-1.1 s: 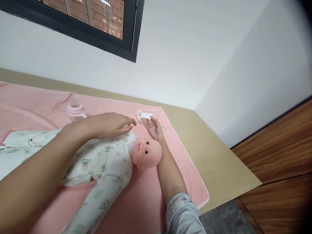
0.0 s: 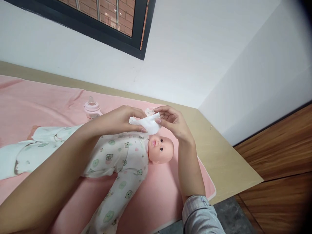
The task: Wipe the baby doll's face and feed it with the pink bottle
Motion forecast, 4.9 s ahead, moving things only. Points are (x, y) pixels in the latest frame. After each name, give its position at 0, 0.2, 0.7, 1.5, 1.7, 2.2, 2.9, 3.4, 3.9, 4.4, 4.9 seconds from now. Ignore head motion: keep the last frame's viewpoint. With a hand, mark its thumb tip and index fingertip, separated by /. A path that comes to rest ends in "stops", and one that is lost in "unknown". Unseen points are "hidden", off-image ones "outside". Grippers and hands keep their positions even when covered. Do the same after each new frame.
white folded wipe: (148, 124) (148, 123) (147, 121) (143, 122) (145, 137) (145, 141) (147, 142) (148, 142) (146, 139) (149, 136) (151, 135)
left hand: (148, 131)/(149, 127) (149, 131)/(149, 129) (151, 128)/(149, 126) (148, 125)/(144, 127) (148, 139)/(139, 138) (153, 142)/(140, 136) (146, 145)/(143, 139) (146, 144)/(144, 142) (145, 142)/(143, 139) (145, 140)/(142, 135) (150, 137)/(148, 141)
right hand: (157, 120)/(155, 111) (158, 117)/(157, 109) (154, 117)/(155, 103) (156, 121)/(157, 105) (160, 120)/(160, 113) (159, 127)/(159, 123) (160, 126)/(161, 123) stops

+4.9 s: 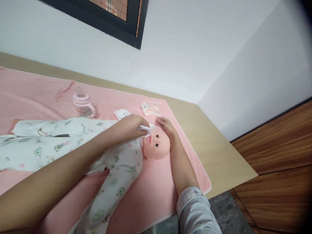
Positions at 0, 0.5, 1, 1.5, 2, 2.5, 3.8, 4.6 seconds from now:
white folded wipe: (146, 130) (147, 132) (149, 133) (147, 130) (145, 134) (146, 137) (147, 131) (151, 131)
left hand: (144, 133)/(143, 136) (146, 135)/(143, 139) (145, 136)/(141, 138) (145, 133)/(141, 136) (143, 138)/(137, 137) (142, 140)/(138, 137) (144, 134)/(141, 137) (150, 133)/(149, 137)

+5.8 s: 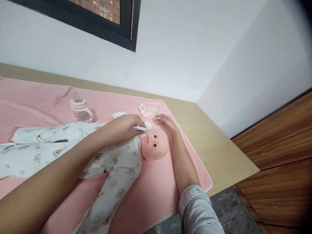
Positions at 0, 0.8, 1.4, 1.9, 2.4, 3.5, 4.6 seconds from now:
white folded wipe: (144, 128) (152, 115) (149, 102) (150, 109) (150, 109) (150, 109) hidden
pink baby bottle: (80, 108) (80, 108) (80, 108) (80, 108) (80, 108) hidden (132, 109)
clear bottle cap: hidden hidden hidden (166, 121) (166, 122) (167, 122) (138, 101)
left hand: (143, 131)/(143, 133) (89, 101)/(92, 99) (64, 98)/(63, 96) unknown
right hand: (157, 115)/(157, 116) (157, 113)/(155, 113) (152, 108)/(152, 101) (170, 112)/(167, 110) (164, 123)/(171, 117) (165, 122)/(171, 116) (131, 118)/(144, 87)

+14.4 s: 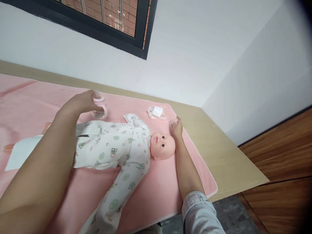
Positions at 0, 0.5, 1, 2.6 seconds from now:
baby doll in white patterned pajamas: (115, 147) (115, 147) (115, 147) (125, 152)
right hand: (173, 124)/(177, 117) (171, 124)/(176, 118) (176, 121)/(178, 118) (128, 137)/(140, 132)

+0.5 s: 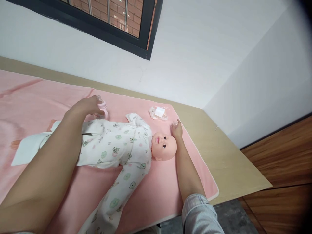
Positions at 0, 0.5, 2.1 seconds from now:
baby doll in white patterned pajamas: (117, 145) (117, 145) (127, 152)
right hand: (173, 125)/(178, 119) (178, 121)/(180, 118) (130, 136)/(142, 132)

